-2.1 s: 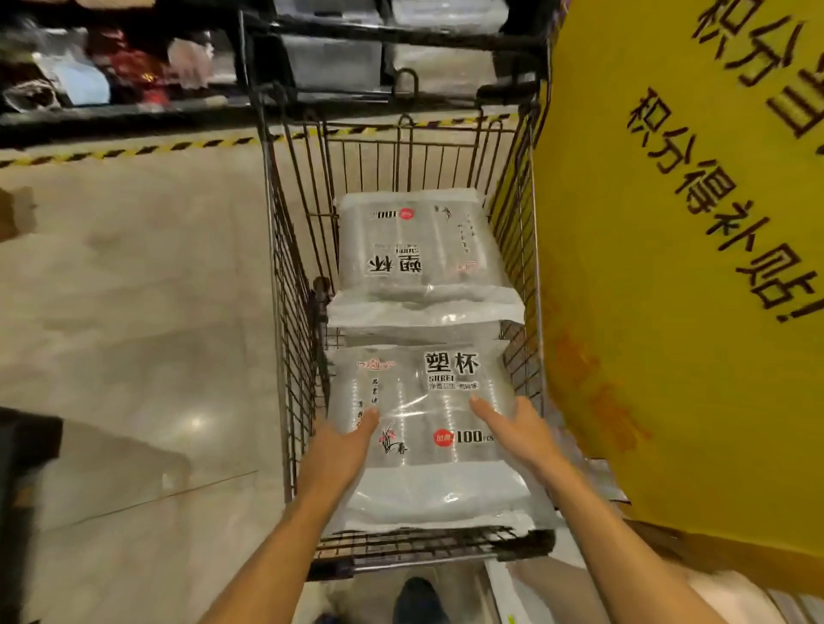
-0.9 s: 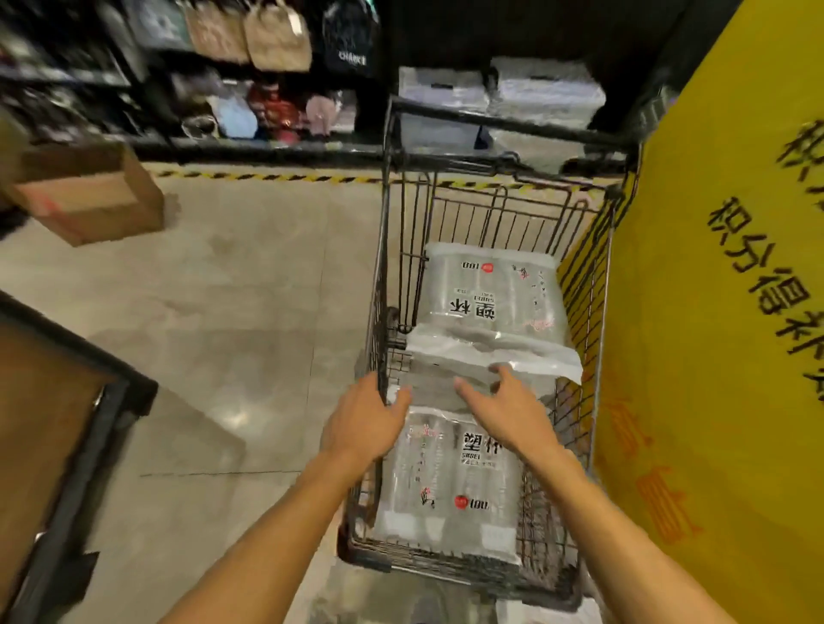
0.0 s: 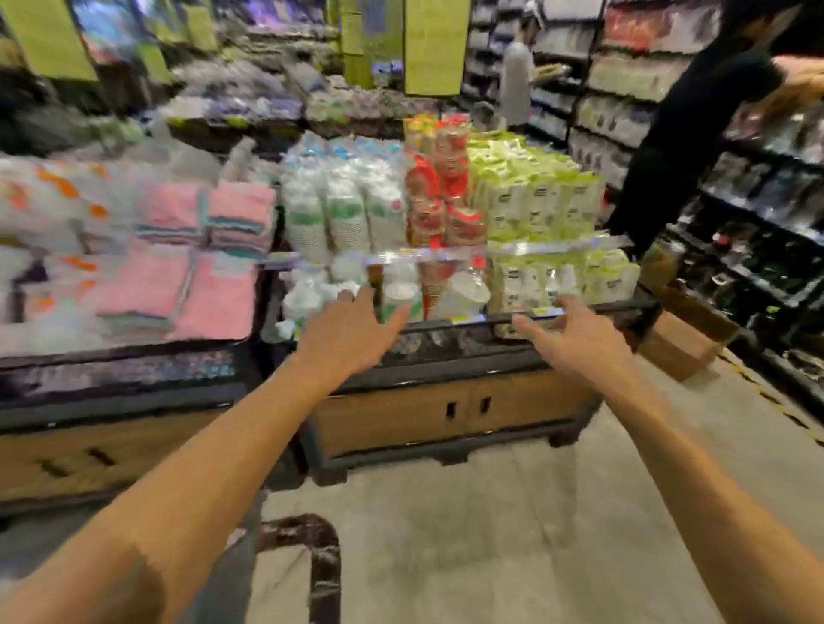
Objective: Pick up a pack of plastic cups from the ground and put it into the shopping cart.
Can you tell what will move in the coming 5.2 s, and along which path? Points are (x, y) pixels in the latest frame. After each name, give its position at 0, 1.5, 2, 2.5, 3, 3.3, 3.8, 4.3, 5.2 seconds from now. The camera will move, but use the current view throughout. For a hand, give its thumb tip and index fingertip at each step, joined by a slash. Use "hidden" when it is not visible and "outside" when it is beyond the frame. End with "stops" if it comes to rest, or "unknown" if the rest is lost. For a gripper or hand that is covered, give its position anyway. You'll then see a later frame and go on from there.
left hand: (411, 305)/(369, 292) outside outside outside outside unknown
right hand: (509, 309)/(553, 295) outside/(26, 598) outside outside outside outside unknown

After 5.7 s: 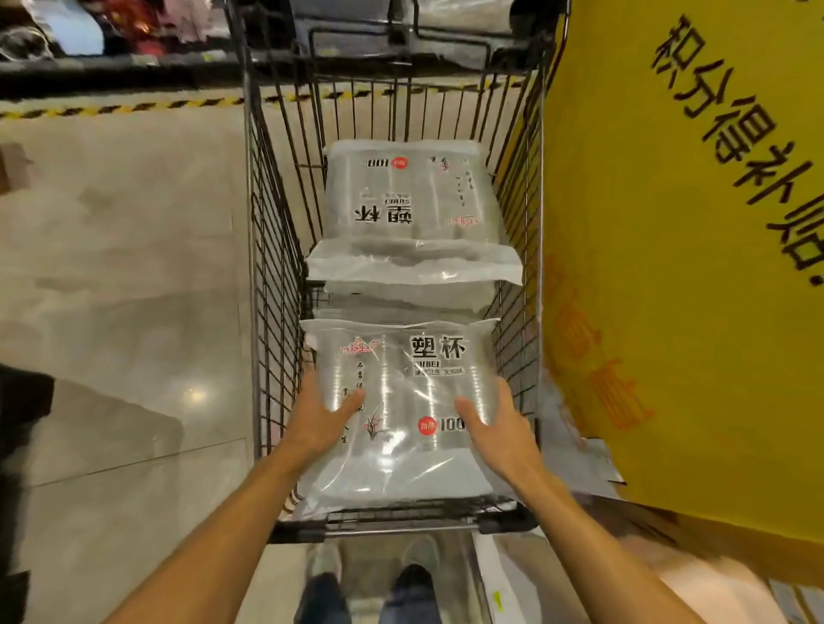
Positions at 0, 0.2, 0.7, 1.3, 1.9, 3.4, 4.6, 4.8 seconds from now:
left hand: (365, 387)/(329, 361) (361, 404)/(327, 368) (371, 311)/(329, 298) outside unknown
right hand: (459, 394)/(491, 369) (446, 412)/(471, 387) (461, 324)/(499, 293) outside unknown

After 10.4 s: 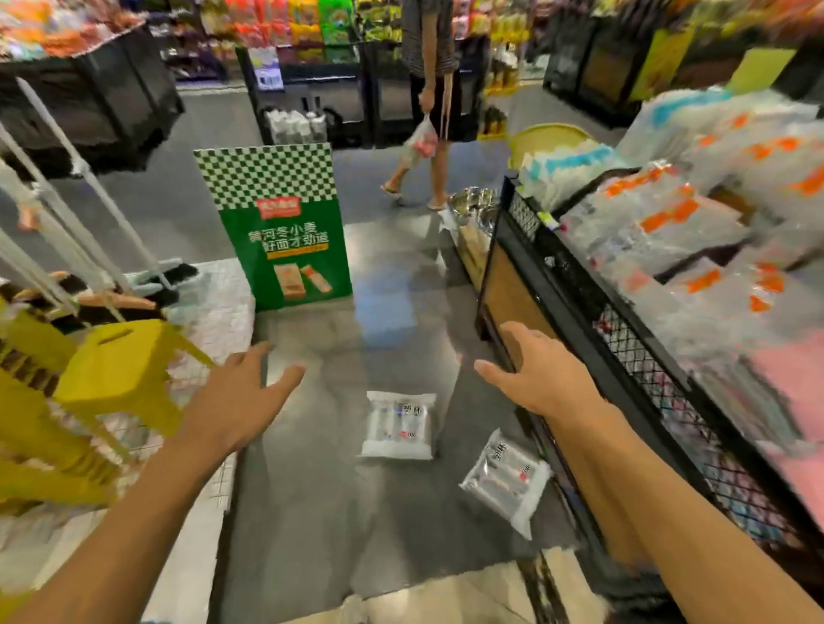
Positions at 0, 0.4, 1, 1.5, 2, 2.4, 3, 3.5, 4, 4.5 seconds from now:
clear pack of plastic cups: (399, 425) (399, 425) (399, 425) (398, 425) (396, 390) (366, 262) (185, 136) outside hidden hidden
left hand: (306, 359)/(273, 341) (328, 292)/(309, 282) (374, 366)/(360, 360) (385, 418)/(371, 419) (381, 384)/(370, 383) (342, 245)/(324, 251) (104, 103)/(95, 116) outside unknown
right hand: (470, 359)/(500, 320) (445, 313)/(479, 290) (434, 364)/(456, 352) (414, 417)/(434, 416) (414, 381)/(428, 381) (385, 243)/(407, 251) (206, 76)/(263, 113) outside unknown

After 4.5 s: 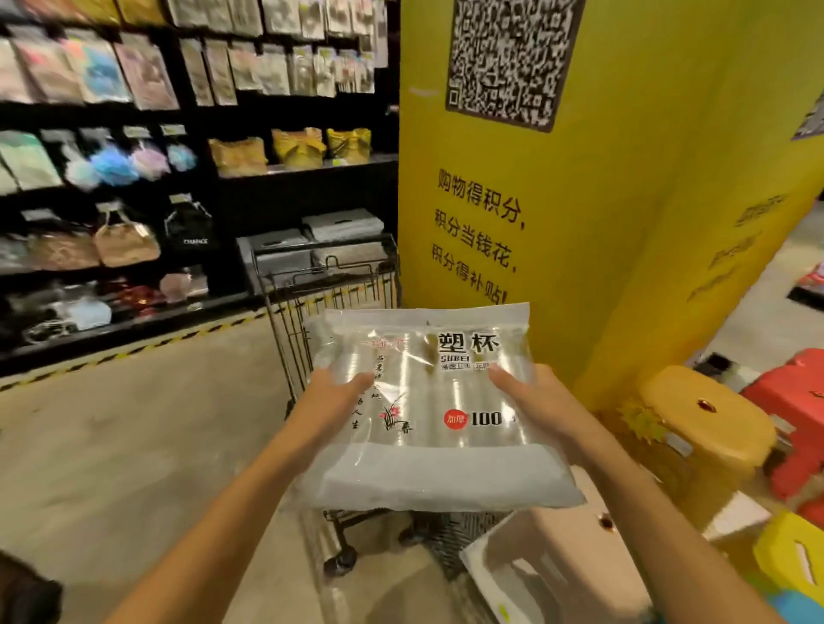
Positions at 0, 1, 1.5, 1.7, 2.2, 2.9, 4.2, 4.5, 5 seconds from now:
clear pack of plastic cups: (429, 405) (376, 390) (379, 375) (379, 375) (379, 375) hidden hidden hidden hidden
left hand: (377, 363)/(346, 352) (350, 391)/(330, 382) (343, 338)/(325, 339) (359, 281)/(335, 284) (491, 239)/(482, 237) unknown
right hand: (482, 363)/(499, 375) (400, 378)/(417, 376) (389, 333)/(405, 327) (397, 286)/(412, 275) (553, 270)/(595, 267) unknown

